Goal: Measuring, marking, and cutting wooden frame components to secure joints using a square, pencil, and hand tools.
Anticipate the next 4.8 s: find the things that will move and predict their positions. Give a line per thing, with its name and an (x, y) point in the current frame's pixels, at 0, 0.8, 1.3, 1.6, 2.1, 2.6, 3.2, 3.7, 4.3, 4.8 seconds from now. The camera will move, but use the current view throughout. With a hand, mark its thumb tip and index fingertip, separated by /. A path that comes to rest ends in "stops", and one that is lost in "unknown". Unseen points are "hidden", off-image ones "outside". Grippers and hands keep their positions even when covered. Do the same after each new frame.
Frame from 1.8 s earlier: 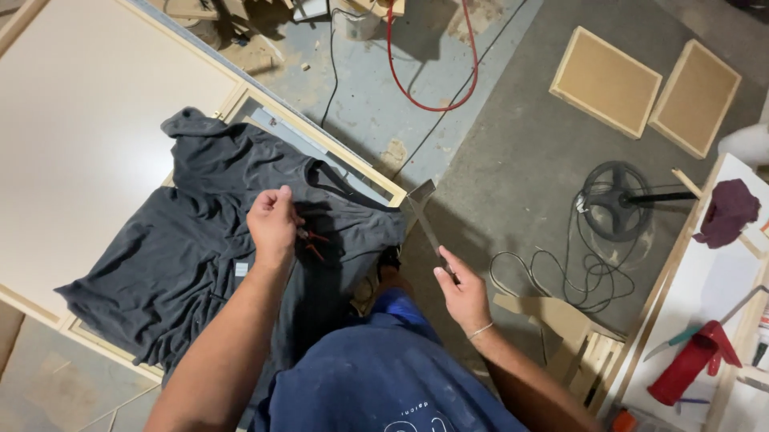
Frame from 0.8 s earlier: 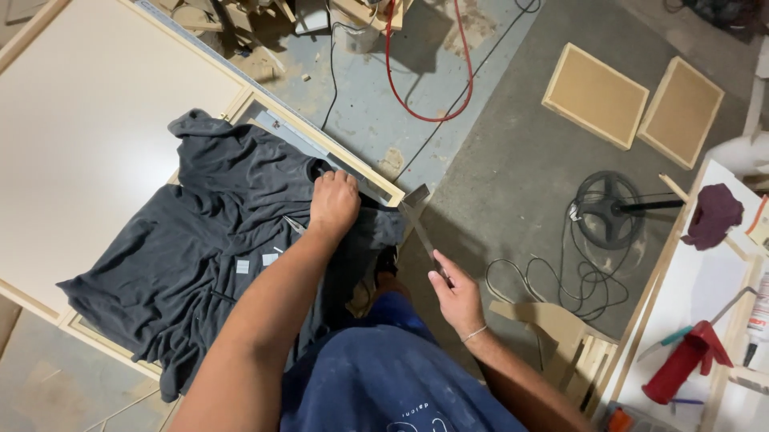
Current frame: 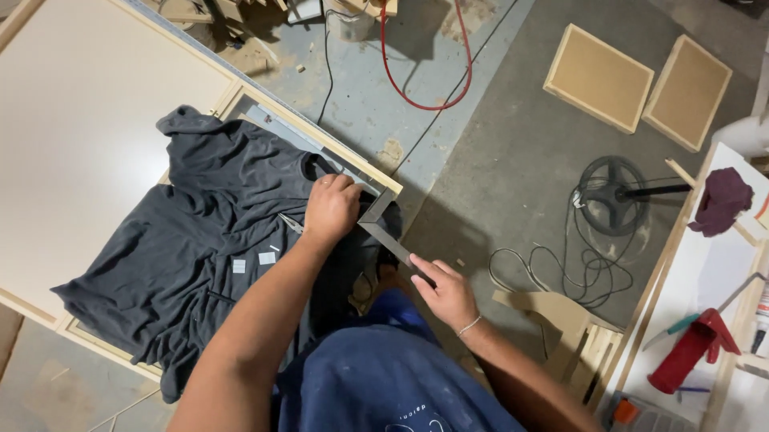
metal try square: (376, 233) (384, 225) (361, 230) (359, 231) (365, 220) (358, 229) (360, 228) (362, 230) (362, 237) (289, 229)
left hand: (358, 195)/(361, 190) (369, 188)/(372, 180) (335, 197)/(330, 173) (336, 198)/(330, 174) (336, 198)/(329, 174) (336, 199)/(330, 174) (336, 198)/(329, 174) (335, 199)/(329, 174) (326, 189)/(326, 171) (213, 266)/(210, 265)
right hand: (416, 278)/(411, 258) (420, 273)/(416, 252) (408, 267)/(398, 249) (410, 264)/(399, 248) (412, 260)/(403, 241) (407, 264)/(397, 248) (410, 261)/(399, 245) (412, 262)/(400, 246) (408, 273)/(398, 253) (341, 258)/(331, 239)

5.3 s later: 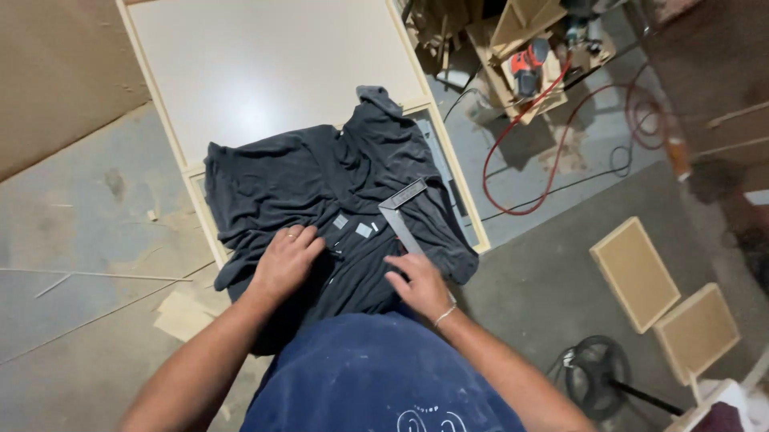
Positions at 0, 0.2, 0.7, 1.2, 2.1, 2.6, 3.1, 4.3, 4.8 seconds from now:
thin black pen-like tool: hidden hidden (446, 275) (504, 240) (474, 235) (378, 247) (357, 251) (351, 247) (351, 249)
left hand: (317, 251)/(321, 248) (366, 279)/(370, 277) (331, 256)/(334, 251) (329, 248)/(329, 247) (337, 250)/(329, 253) (322, 263)/(329, 262) (318, 268)/(325, 266) (313, 251)/(319, 247) (321, 248)/(326, 244)
right hand: (387, 274)/(384, 258) (383, 267)/(368, 264) (439, 275)/(430, 285) (499, 238)/(497, 236) (470, 232)/(461, 234) (376, 246)/(367, 249) (363, 242)/(353, 247) (346, 244)/(339, 247) (346, 246)/(339, 249)

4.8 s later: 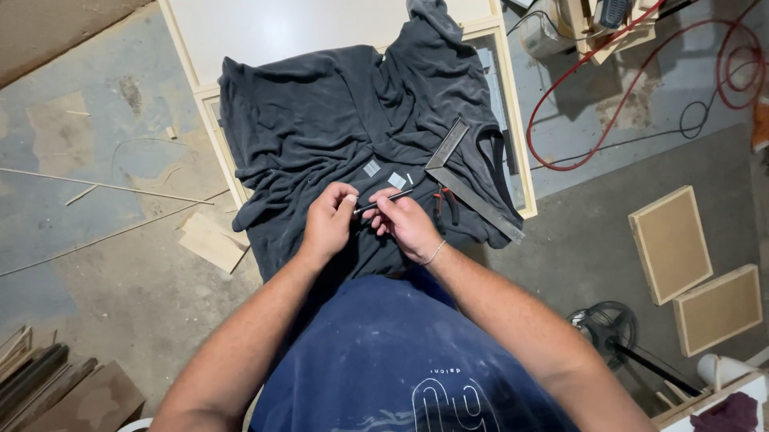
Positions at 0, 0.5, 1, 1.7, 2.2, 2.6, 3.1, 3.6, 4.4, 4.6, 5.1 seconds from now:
metal try square: (446, 179) (446, 179) (459, 191) (463, 211) (455, 212) (450, 292) (469, 278) (495, 264) (500, 257) (503, 252) (501, 245)
left hand: (350, 197)/(356, 192) (341, 206)/(342, 202) (469, 183)/(464, 183) (528, 190)/(525, 186) (529, 162)/(525, 156) (516, 198)/(531, 192) (523, 215)/(535, 188) (522, 216)/(532, 192) (517, 209)/(528, 191) (512, 200)/(525, 187) (514, 172)/(538, 150)
right hand: (379, 198)/(370, 199) (377, 220)/(361, 210) (482, 221)/(489, 207) (489, 245)/(491, 226) (494, 267)/(503, 252) (481, 324)/(492, 308) (492, 320)/(499, 303) (508, 310)/(521, 295) (509, 308)/(521, 293) (512, 303)/(524, 285) (534, 285)/(537, 264)

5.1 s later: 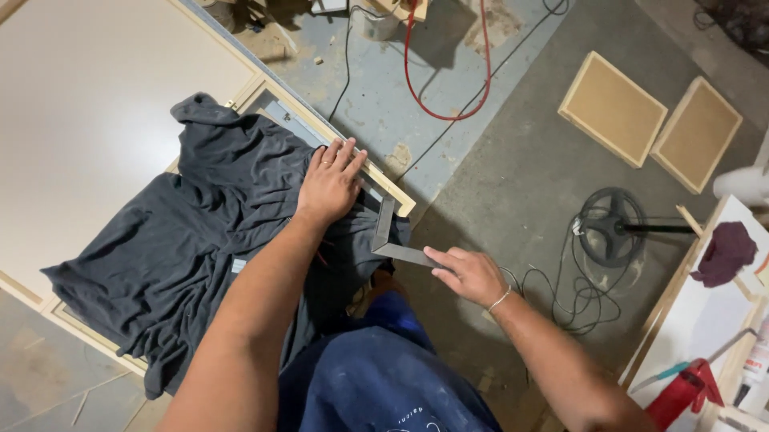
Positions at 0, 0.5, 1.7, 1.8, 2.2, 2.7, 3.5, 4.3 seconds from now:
metal try square: (392, 251) (390, 252) (387, 237) (385, 241) (380, 251) (386, 261) (376, 255) (371, 241)
left hand: (360, 183)/(363, 154) (363, 182)/(365, 154) (363, 181)/(365, 153) (363, 181)/(364, 153) (359, 193)/(353, 157) (357, 194)/(360, 187) (367, 200)/(373, 189) (352, 196)/(348, 164)
right hand: (437, 271)/(426, 251) (436, 267)/(423, 248) (426, 265)/(416, 245) (423, 267)/(413, 246) (415, 284)/(409, 261) (413, 298)/(414, 274) (412, 287)/(404, 265) (408, 268)/(397, 250)

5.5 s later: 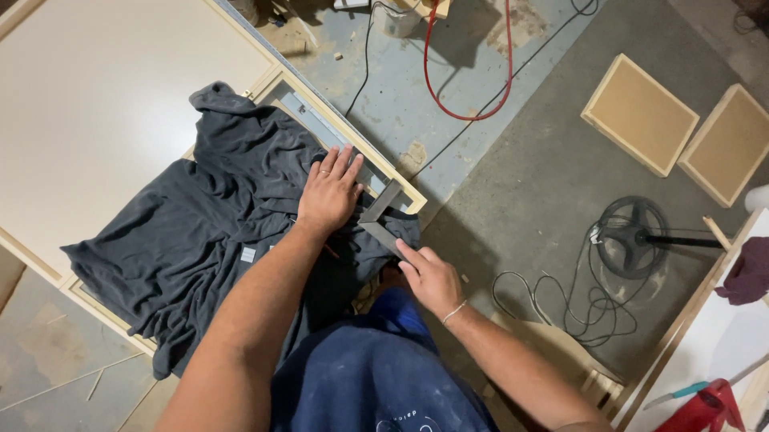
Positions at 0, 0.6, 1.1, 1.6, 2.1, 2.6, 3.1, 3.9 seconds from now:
left hand: (361, 190)/(360, 158) (359, 188)/(360, 159) (359, 189)/(360, 158) (361, 179)/(371, 150) (369, 171)/(385, 161) stops

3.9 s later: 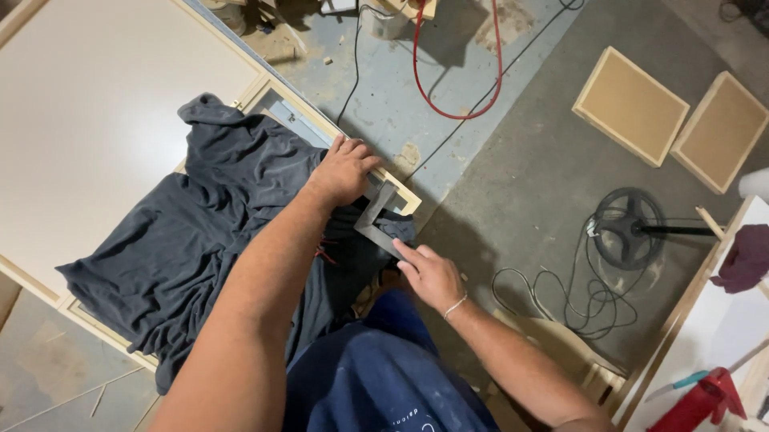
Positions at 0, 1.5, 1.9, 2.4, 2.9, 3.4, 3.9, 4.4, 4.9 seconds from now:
metal try square: (371, 234) (430, 250) (401, 265) (336, 286) (356, 279) (381, 262) (417, 218) (401, 202) (373, 233)
left hand: (364, 176)/(379, 164) (394, 220)/(388, 219) (300, 346)/(292, 351) (250, 336)/(252, 330) (251, 327)/(247, 328) (278, 195)/(274, 199) (293, 124)/(288, 122) (291, 117)/(285, 119) (285, 122)/(289, 103)
right hand: (400, 268)/(391, 247) (444, 295)/(450, 271) (421, 305)/(424, 278) (370, 318)/(362, 292) (385, 316)/(381, 289) (407, 300)/(406, 275) (447, 251)/(443, 227) (429, 239)/(427, 215) (397, 268)/(398, 244)

